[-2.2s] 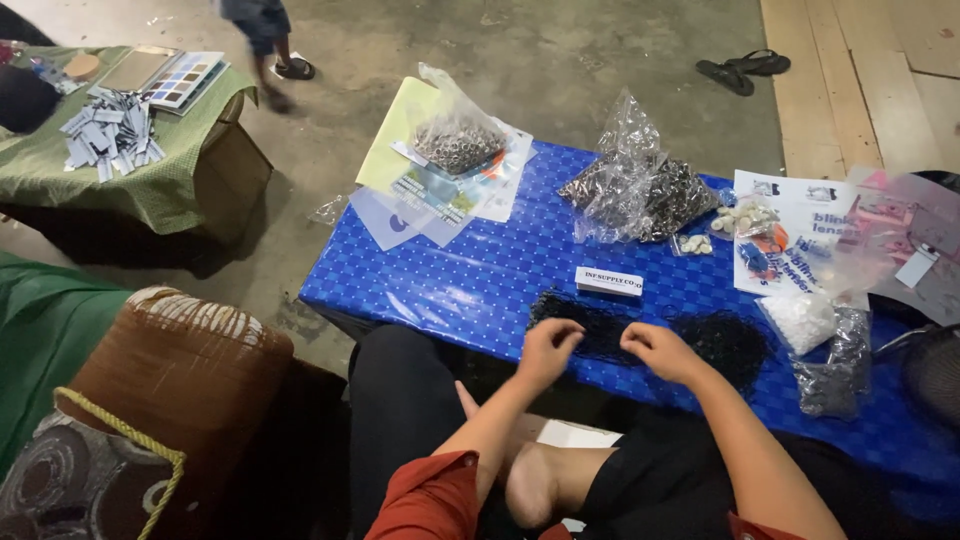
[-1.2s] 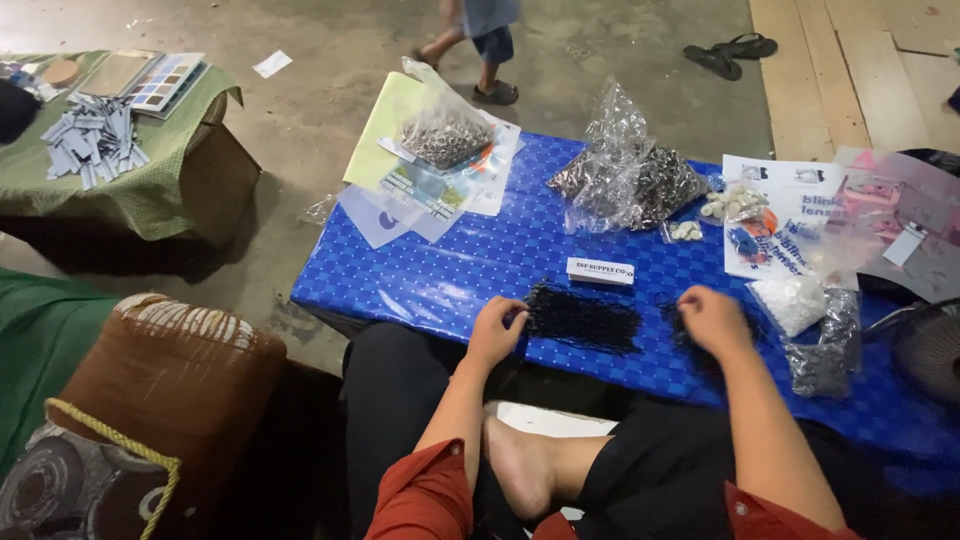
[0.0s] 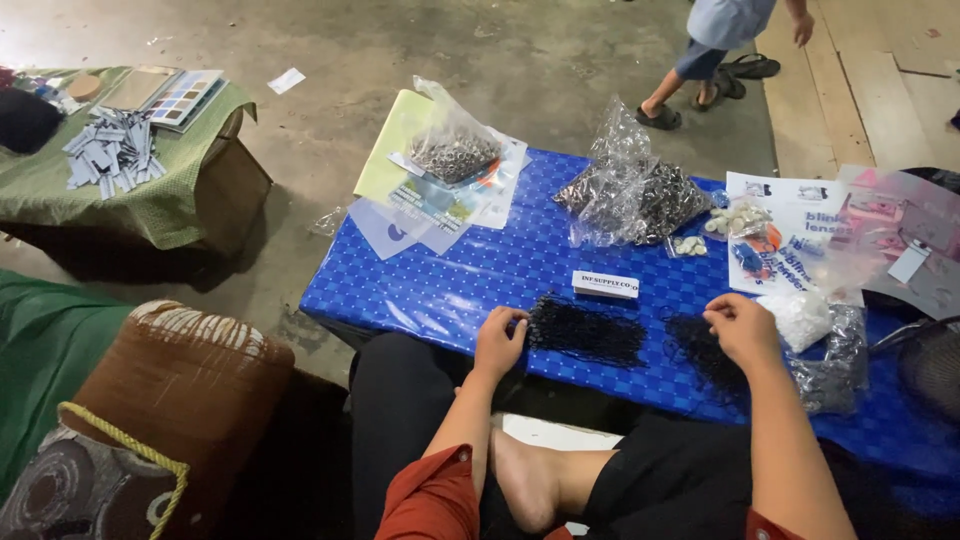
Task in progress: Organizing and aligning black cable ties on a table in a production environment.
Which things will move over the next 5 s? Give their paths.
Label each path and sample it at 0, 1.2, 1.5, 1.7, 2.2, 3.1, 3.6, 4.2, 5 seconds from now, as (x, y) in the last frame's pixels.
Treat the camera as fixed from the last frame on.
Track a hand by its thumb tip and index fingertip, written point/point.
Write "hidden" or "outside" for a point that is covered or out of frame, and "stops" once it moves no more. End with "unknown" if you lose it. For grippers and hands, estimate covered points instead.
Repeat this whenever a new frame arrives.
black cable tie: (702, 321) (635, 329) (620, 346) (616, 343) (586, 327) hidden hidden hidden hidden
black cable tie: hidden hidden hidden hidden hidden hidden hidden (686, 312) (600, 341)
left hand: (524, 322)/(528, 320) (585, 337)/(595, 335) (625, 349)/(620, 341) (615, 347)/(613, 343) (540, 319)/(540, 308) (529, 326)/(536, 320) (528, 327)/(534, 320) (532, 327)/(540, 321) (574, 337)/(576, 333)
right hand: (708, 318)/(706, 313) (651, 326)/(646, 314) (627, 345)/(617, 341) (625, 348)/(615, 341) (637, 338)/(629, 339) (782, 300)/(782, 292) (674, 342)/(666, 336) (697, 296)/(701, 294) (628, 350)/(621, 350)

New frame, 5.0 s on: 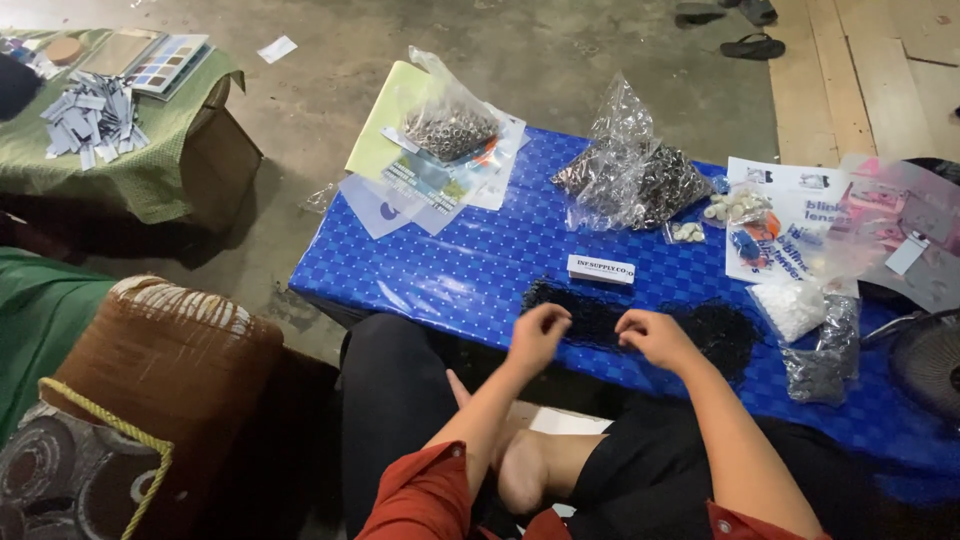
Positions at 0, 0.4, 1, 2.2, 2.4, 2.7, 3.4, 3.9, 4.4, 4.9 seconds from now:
black cable tie: (594, 326) (580, 318) (575, 333) hidden hidden hidden hidden hidden hidden hidden
black cable tie: hidden hidden hidden hidden (678, 313) (676, 305) (638, 315) (614, 311) (581, 318) hidden
left hand: (567, 321)/(570, 317) (529, 309)/(531, 305) (527, 323)/(529, 320) (517, 309)/(523, 300) (518, 308)/(523, 299) (516, 308)/(524, 300) (623, 322)/(627, 308) (591, 305)/(591, 302) (529, 310)/(534, 308) (524, 316)/(528, 315)
right hand: (622, 336)/(614, 335) (636, 333)/(629, 335) (625, 352)/(621, 354) (681, 326)/(673, 325) (683, 314)/(680, 310) (689, 305)/(685, 294) (647, 314)/(648, 297) (637, 320)/(633, 309) (628, 337)/(625, 329) (640, 318)/(639, 310)

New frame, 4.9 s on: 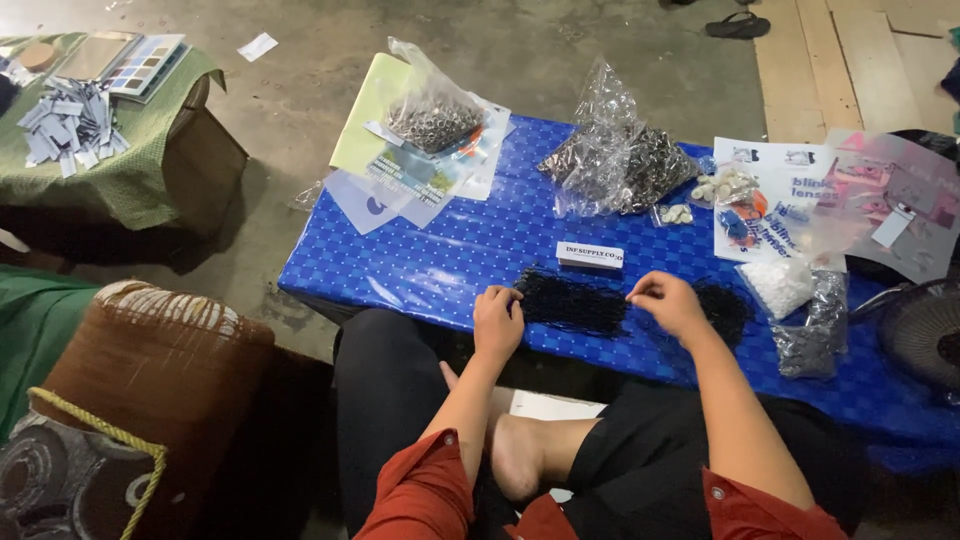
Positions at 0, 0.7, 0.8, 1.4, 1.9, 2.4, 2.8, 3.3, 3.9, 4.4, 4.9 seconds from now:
black cable tie: (615, 301) (594, 320) (595, 321) (587, 321) (564, 310) (569, 321) hidden hidden hidden hidden hidden
black cable tie: hidden hidden hidden hidden hidden hidden hidden (667, 310) (668, 281) (632, 293) (588, 286)
left hand: (515, 305)/(520, 303) (600, 322)/(599, 313) (599, 324)/(595, 315) (585, 329)/(590, 320) (524, 305)/(527, 299) (513, 324)/(516, 321) (514, 319)/(517, 311) (517, 312)/(521, 305) (551, 311)/(558, 306) (631, 293)/(631, 289) (540, 267)/(540, 266)
right hand: (631, 301)/(629, 294) (597, 324)/(588, 315) (598, 324)/(588, 317) (592, 336)/(584, 311) (606, 325)/(598, 323) (623, 331)/(620, 328) (681, 317)/(678, 313) (672, 309)/(665, 307) (687, 265)/(678, 249) (639, 291)/(635, 272) (646, 302)/(636, 295)

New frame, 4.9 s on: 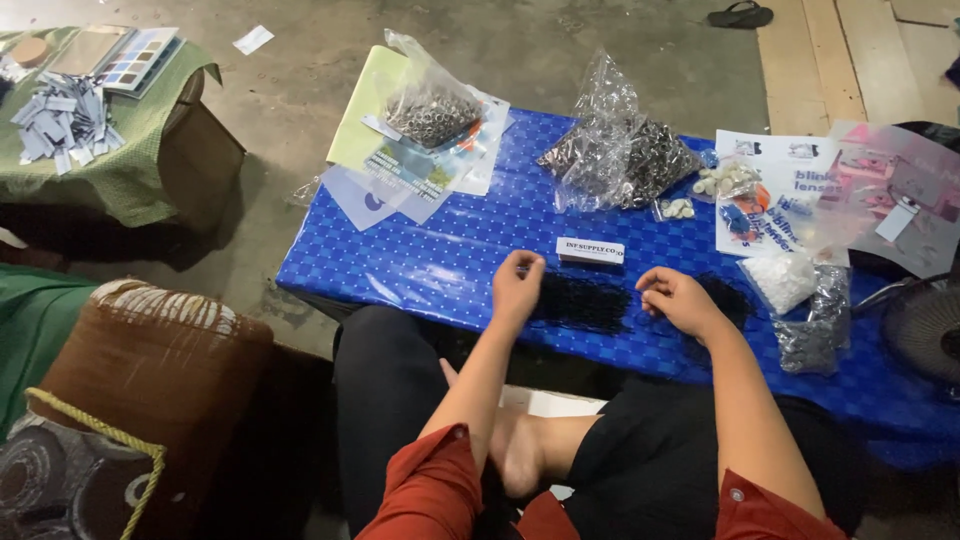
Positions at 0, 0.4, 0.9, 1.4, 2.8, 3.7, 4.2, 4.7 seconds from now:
black cable tie: hidden hidden (669, 282) (619, 303) (570, 291) hidden hidden hidden
left hand: (541, 262)/(541, 261) (524, 282)/(523, 283) (518, 281)/(515, 266) (620, 319)/(622, 305) (523, 286)/(521, 278) (508, 295)/(511, 280) stops
right hand: (648, 296)/(638, 289) (631, 302)/(621, 295) (678, 269)/(673, 252) (628, 293)/(622, 270) (622, 302)/(617, 306) (703, 297)/(697, 291) (660, 299)/(660, 303) (699, 267)/(702, 270)

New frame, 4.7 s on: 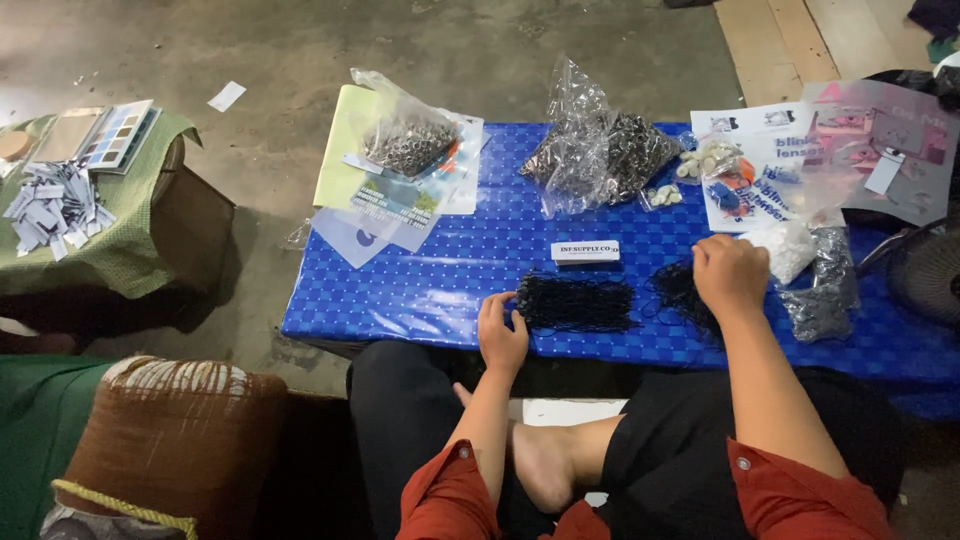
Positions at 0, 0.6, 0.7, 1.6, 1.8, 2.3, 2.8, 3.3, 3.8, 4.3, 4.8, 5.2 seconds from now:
black cable tie: (691, 267) (629, 292) (609, 294) (577, 303) (573, 308) hidden hidden hidden hidden hidden hidden hidden
black cable tie: hidden hidden hidden hidden hidden hidden hidden (685, 253) (600, 309) (597, 326) (581, 293) (577, 288)
left hand: (514, 313)/(517, 296) (540, 307)/(549, 300) (570, 310)/(575, 300) (534, 305)/(531, 305) (529, 310)/(525, 311) (526, 314)/(523, 313) (521, 311)/(523, 303) (518, 310)/(522, 303) (580, 320)/(586, 309) (595, 332)/(593, 325) (530, 304)/(533, 299) (523, 290)/(529, 286)
right hand: (698, 249)/(701, 252) (638, 270)/(646, 286) (624, 277)/(635, 295) (624, 305)/(619, 304) (620, 311)/(616, 311) (681, 270)/(679, 272) (674, 296)/(671, 294) (686, 244)/(684, 240) (608, 312)/(606, 310) (599, 327)/(604, 332) (631, 288)/(630, 295) (628, 296)/(626, 296)

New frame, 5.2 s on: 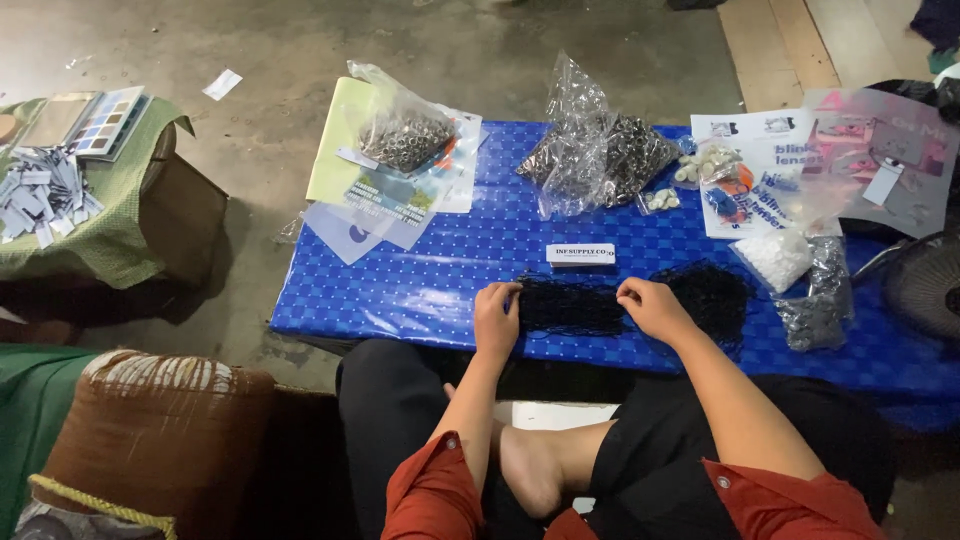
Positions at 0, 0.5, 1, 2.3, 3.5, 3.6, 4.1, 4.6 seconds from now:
black cable tie: hidden (669, 279) (646, 298) (609, 298) (586, 298) (578, 305) hidden hidden
left hand: (515, 293)/(521, 290) (507, 295)/(513, 291) (528, 312)/(538, 307) (582, 302)/(581, 297) (538, 301)/(537, 299) (529, 307)/(529, 306) (523, 319)/(519, 319) (572, 307)/(580, 304)
right hand: (621, 302)/(619, 302) (674, 278)/(670, 275) (653, 307)/(654, 309) (639, 299)/(636, 303) (640, 298)/(637, 303) (631, 306)/(629, 309) (651, 304)/(646, 304) (670, 280)/(655, 265)

